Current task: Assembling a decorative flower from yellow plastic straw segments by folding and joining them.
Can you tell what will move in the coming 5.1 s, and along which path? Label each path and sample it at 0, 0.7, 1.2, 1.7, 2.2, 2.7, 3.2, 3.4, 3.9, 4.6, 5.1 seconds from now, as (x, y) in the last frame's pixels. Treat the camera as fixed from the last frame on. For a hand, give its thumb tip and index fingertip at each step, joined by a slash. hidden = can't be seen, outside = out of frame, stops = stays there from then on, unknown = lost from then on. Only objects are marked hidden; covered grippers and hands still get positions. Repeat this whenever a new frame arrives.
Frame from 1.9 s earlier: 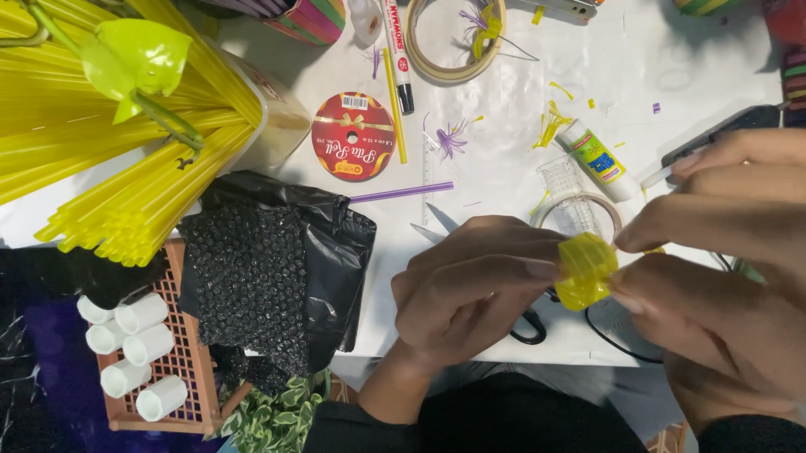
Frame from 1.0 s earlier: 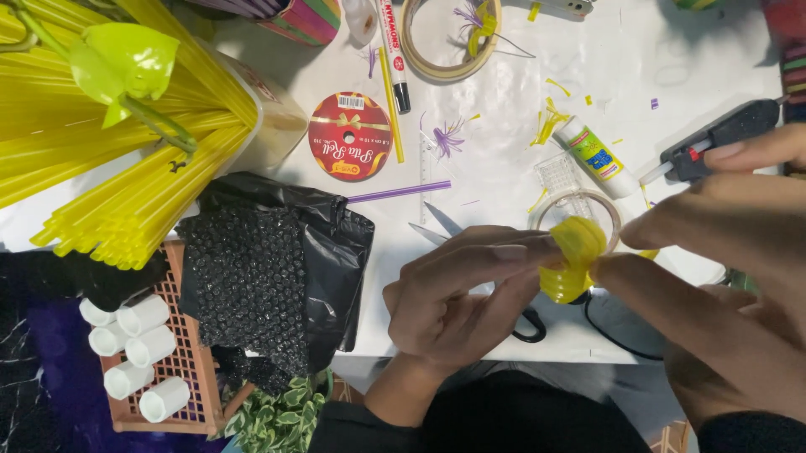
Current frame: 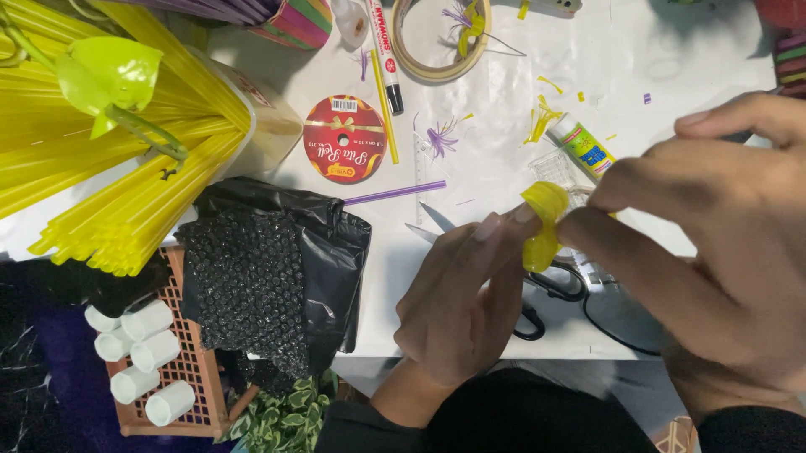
yellow folded straw flower: (543, 225) (532, 213) (530, 215) (542, 225) (552, 231) (552, 230) (546, 229) (547, 220) (590, 174) (574, 84) (573, 94)
left hand: (518, 230)/(491, 226) (503, 226)/(491, 208) (507, 224)/(473, 198) (500, 234)/(473, 184) (511, 240)/(481, 190) (513, 239)/(485, 192) (511, 233)/(478, 182) (513, 226)/(481, 173) (549, 175)/(536, 143) (557, 89)/(544, 45) (546, 103)/(549, 64)
right hand: (563, 221)/(586, 220) (545, 213)/(585, 181) (547, 210)/(582, 176) (577, 255)/(563, 208) (586, 248)/(580, 256) (555, 224)/(605, 273) (534, 213)/(596, 255) (572, 216)/(552, 230) (625, 184)/(632, 113) (620, 79)/(629, 55) (614, 110)/(618, 82)

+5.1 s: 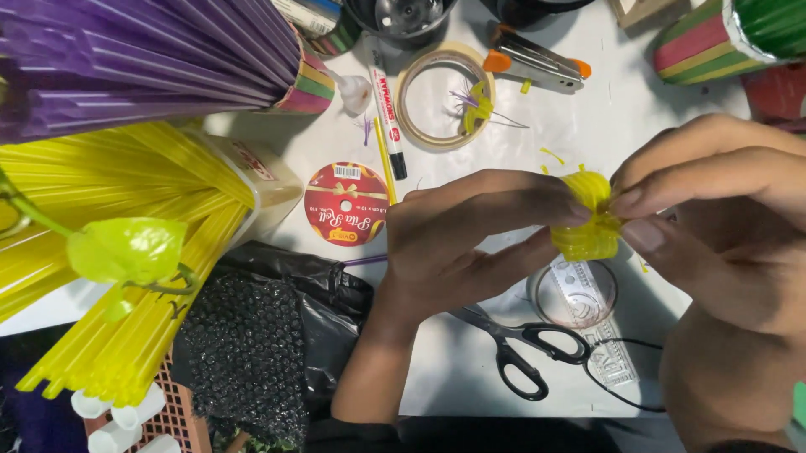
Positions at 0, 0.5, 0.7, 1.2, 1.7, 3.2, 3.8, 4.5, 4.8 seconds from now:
yellow folded straw flower: (587, 216) (585, 214) (581, 213) (585, 202) (586, 189) (519, 164) stops
left hand: (563, 232)/(570, 208) (552, 227)/(557, 209) (550, 227)/(551, 206) (557, 217)/(554, 198) (556, 212)/(567, 198) (508, 171)/(494, 154) (503, 169)/(488, 158) (509, 168)/(492, 161) (507, 169)/(498, 164)
right hand: (623, 222)/(628, 201) (618, 217)/(626, 197) (615, 222)/(617, 198) (618, 210)/(641, 149) (610, 196)/(648, 127) (534, 165)/(539, 151) (531, 167)/(542, 136) (531, 168)/(541, 123) (529, 164)/(550, 119)

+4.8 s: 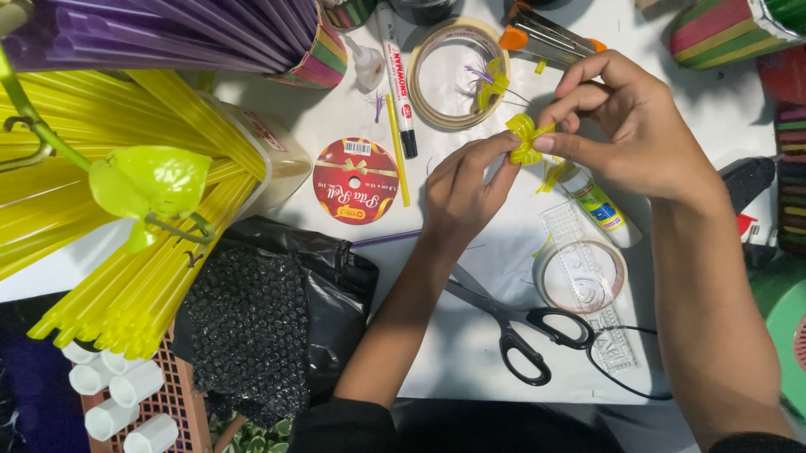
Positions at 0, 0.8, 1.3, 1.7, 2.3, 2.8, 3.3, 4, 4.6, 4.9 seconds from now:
left hand: (518, 147)/(510, 140) (516, 147)/(499, 136) (514, 151)/(497, 133) (512, 149)/(494, 128) (515, 150)/(494, 121) (521, 154)/(493, 114) (521, 159)/(500, 106) (516, 153)/(500, 117) (517, 156)/(504, 121) (521, 157)/(508, 123)
right hand: (540, 143)/(564, 95) (548, 145)/(555, 99) (545, 139)/(546, 129) (548, 137)/(539, 124) (534, 149)/(529, 137) (520, 159)/(515, 141) (521, 167)/(520, 149) (538, 147)/(544, 139) (548, 142)/(551, 132) (542, 145)/(544, 134)

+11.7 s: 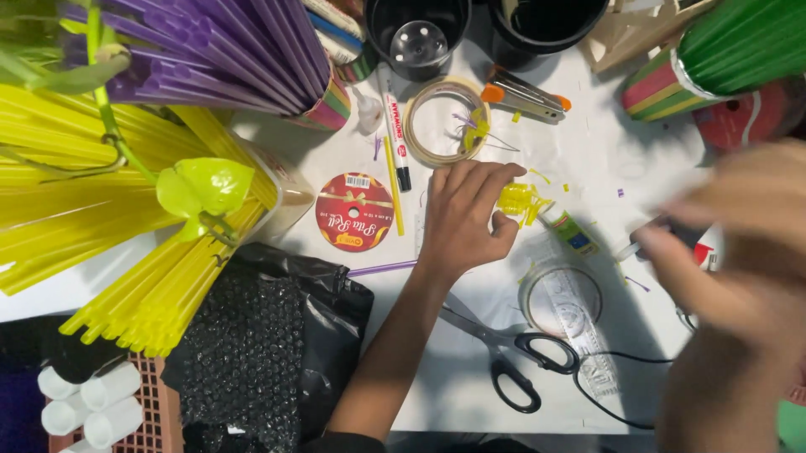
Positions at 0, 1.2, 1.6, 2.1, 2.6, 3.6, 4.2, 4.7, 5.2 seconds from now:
yellow folded straw flower: (519, 201) (523, 188) (521, 178) (513, 173) (507, 177) (514, 176) (524, 170) (519, 170) (502, 159)
left hand: (498, 215)/(519, 173) (503, 206)/(499, 175) (518, 194)/(495, 149) (510, 184)/(489, 152) (505, 187)/(482, 153) (515, 186)/(490, 154) (508, 187)/(492, 145) (507, 188)/(487, 150) (496, 182)/(466, 146)
right hand: (593, 196)/(625, 182) (534, 195)/(523, 163) (538, 192)/(529, 155) (529, 180)/(531, 156) (524, 175)/(530, 163) (522, 208)/(522, 158) (529, 194)/(538, 146) (524, 197)/(530, 148) (520, 186)/(542, 149)

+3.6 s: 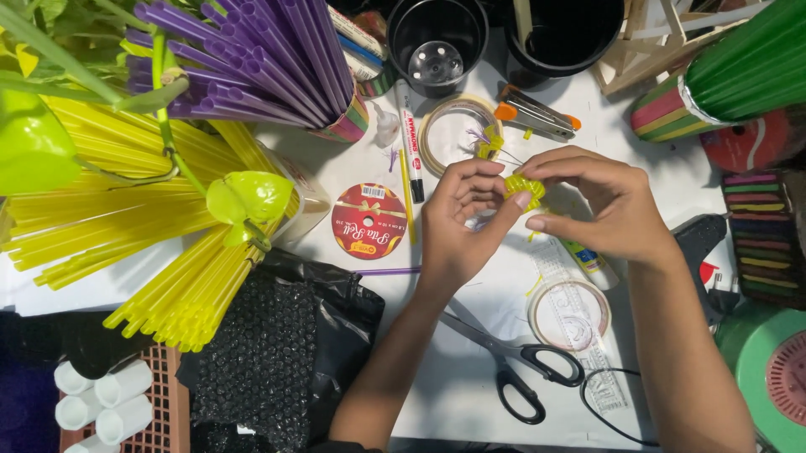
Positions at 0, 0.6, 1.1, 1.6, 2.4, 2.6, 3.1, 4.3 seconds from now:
yellow folded straw flower: (524, 191) (534, 185) (529, 186) (513, 174) (518, 183) stops
left hand: (525, 201)/(501, 169) (518, 201)/(504, 161) (517, 202)/(499, 165) (507, 196)/(479, 162) (514, 200)/(486, 166) stops
right hand: (531, 221)/(532, 174) (538, 208)/(548, 163) (534, 212)/(540, 165) (529, 201)/(552, 166) (530, 202)/(528, 183) (536, 198)/(531, 182) (529, 206)/(524, 190) (518, 217)/(521, 188)

